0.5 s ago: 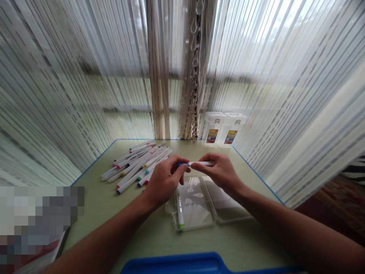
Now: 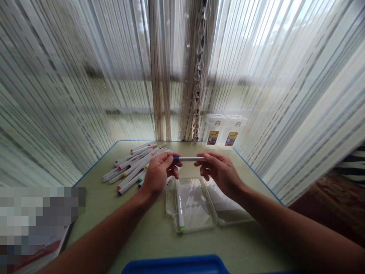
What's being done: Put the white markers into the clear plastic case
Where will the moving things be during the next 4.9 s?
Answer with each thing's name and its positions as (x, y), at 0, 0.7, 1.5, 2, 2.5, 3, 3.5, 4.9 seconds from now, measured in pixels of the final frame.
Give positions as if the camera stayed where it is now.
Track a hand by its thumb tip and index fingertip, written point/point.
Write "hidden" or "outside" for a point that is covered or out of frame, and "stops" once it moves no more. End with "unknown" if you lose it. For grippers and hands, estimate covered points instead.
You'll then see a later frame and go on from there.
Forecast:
white marker with blue caps: (192, 159) (190, 160) (194, 165) (196, 162) (198, 162) (198, 164) (197, 165) (192, 164)
left hand: (176, 157)/(180, 156) (178, 158)/(181, 157) (190, 167)/(189, 166) (181, 161)/(188, 160) (183, 164)/(193, 160) (183, 163)/(190, 163) (185, 164)/(189, 164) (187, 165)/(187, 164)
right hand: (204, 155)/(198, 157) (200, 159)/(195, 159) (193, 169)/(196, 169) (197, 162)/(197, 163) (201, 162)/(201, 164) (199, 163)/(199, 165) (197, 164)/(197, 166) (194, 166)/(195, 166)

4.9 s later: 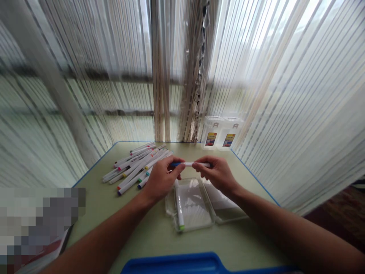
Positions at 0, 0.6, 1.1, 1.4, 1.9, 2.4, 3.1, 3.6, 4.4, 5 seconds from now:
white marker with blue caps: (191, 164) (190, 160) (193, 159) (195, 159) (195, 165) (196, 170) (193, 165) (187, 159) (195, 158) (193, 158)
left hand: (186, 165)/(186, 164) (176, 158)/(180, 158) (178, 158)/(185, 157) (180, 159)/(187, 156) (184, 164)/(188, 162) (189, 172)/(192, 168) (181, 164)/(183, 161) (174, 160)/(176, 157) (184, 162)/(188, 160) (182, 161)/(183, 162)
right hand: (193, 166)/(193, 166) (202, 158)/(195, 158) (207, 157)/(203, 157) (206, 156)/(203, 157) (193, 165)/(195, 167) (190, 171)/(195, 172) (192, 166)/(193, 167) (197, 160)/(193, 158) (205, 154)/(202, 155) (204, 154)/(203, 156)

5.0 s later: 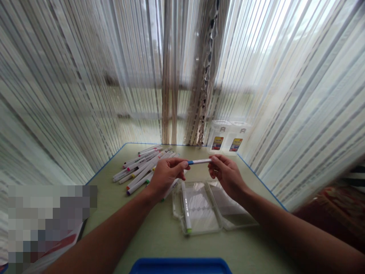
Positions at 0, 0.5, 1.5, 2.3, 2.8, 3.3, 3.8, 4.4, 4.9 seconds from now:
white marker with blue caps: (201, 161) (198, 163) (197, 163) (199, 166) (200, 170) (199, 170) (200, 169) (202, 166) (202, 166)
left hand: (190, 164)/(191, 164) (191, 165)/(189, 166) (191, 165)/(189, 165) (194, 170)/(192, 169) (197, 175)/(192, 174) (198, 175)/(192, 174) (197, 172)/(193, 173) (191, 166)/(197, 164) (190, 166)/(198, 163)
right hand: (212, 157)/(210, 160) (209, 159)/(209, 163) (206, 163)/(205, 163) (200, 171)/(203, 168) (198, 174)/(202, 173) (198, 174)/(202, 174) (198, 172)/(202, 172) (203, 167)/(205, 169) (203, 167)/(205, 170)

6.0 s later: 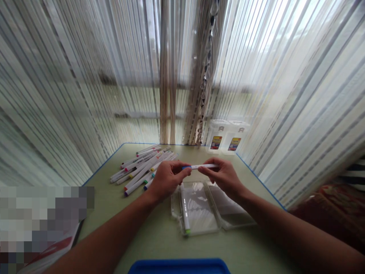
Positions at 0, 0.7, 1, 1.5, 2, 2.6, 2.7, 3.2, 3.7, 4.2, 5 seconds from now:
white marker with blue caps: (200, 167) (199, 170) (199, 169) (200, 169) (200, 170) (200, 170) (200, 170) (199, 168) (191, 162) (198, 161) (201, 162)
left hand: (194, 171)/(193, 168) (196, 176)/(191, 175) (195, 175)/(191, 175) (195, 175)/(191, 174) (194, 175)/(191, 174) (194, 175)/(192, 175) (194, 175)/(191, 175) (193, 172)/(191, 172) (185, 162)/(183, 161) (183, 160)/(189, 159) (189, 165)/(195, 162)
right hand: (199, 169)/(203, 171) (197, 174)/(203, 174) (197, 174)/(203, 174) (197, 174)/(203, 174) (197, 174)/(203, 174) (197, 174)/(203, 174) (197, 174)/(203, 174) (198, 172)/(202, 173) (204, 164)/(199, 161) (210, 158)/(205, 158) (211, 158)/(207, 159)

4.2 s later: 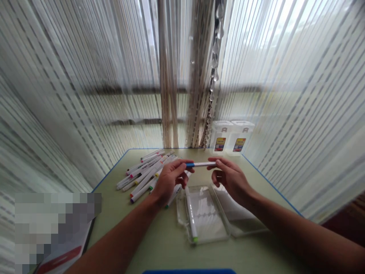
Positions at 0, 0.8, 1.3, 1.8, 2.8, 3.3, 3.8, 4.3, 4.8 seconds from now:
white marker with blue caps: (202, 164) (206, 165) (203, 165) (200, 169) (202, 171) (197, 166) (198, 163) (203, 162) (206, 164)
left hand: (187, 163)/(193, 162) (194, 169)/(199, 165) (192, 167)/(194, 165) (195, 172)/(193, 171) (197, 174)/(195, 172) (191, 167)/(189, 166) (189, 164)/(189, 162) (188, 162)/(194, 160) (193, 166)/(200, 161)
right hand: (215, 161)/(210, 160) (216, 160)/(212, 161) (216, 159)/(212, 161) (205, 170)/(206, 170) (202, 175)/(204, 174) (207, 168)/(203, 165) (213, 162)/(207, 159) (215, 160)/(210, 159) (215, 160)/(211, 161)

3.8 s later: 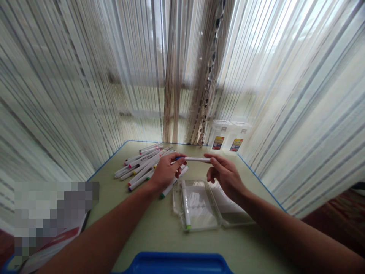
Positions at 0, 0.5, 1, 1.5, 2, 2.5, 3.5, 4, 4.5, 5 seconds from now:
white marker with blue caps: (196, 159) (201, 158) (203, 160) (203, 162) (203, 162) (197, 163) (196, 160) (200, 159) (204, 160) (203, 161)
left hand: (187, 159)/(187, 158) (186, 157)/(192, 156) (192, 160)/(198, 157) (193, 164)/(198, 161) (192, 164)/(196, 163) (191, 164)/(189, 164) (187, 158)/(189, 158) (186, 158)/(192, 156) (194, 166)/(200, 158) (193, 165)/(197, 161)
right hand: (210, 159)/(204, 156) (213, 157)/(208, 156) (212, 157)/(208, 158) (213, 157)/(210, 158) (213, 156)/(210, 158) (207, 161)/(205, 163) (211, 158)/(204, 159) (213, 156)/(208, 157) (212, 157)/(210, 158) (214, 156)/(211, 158)

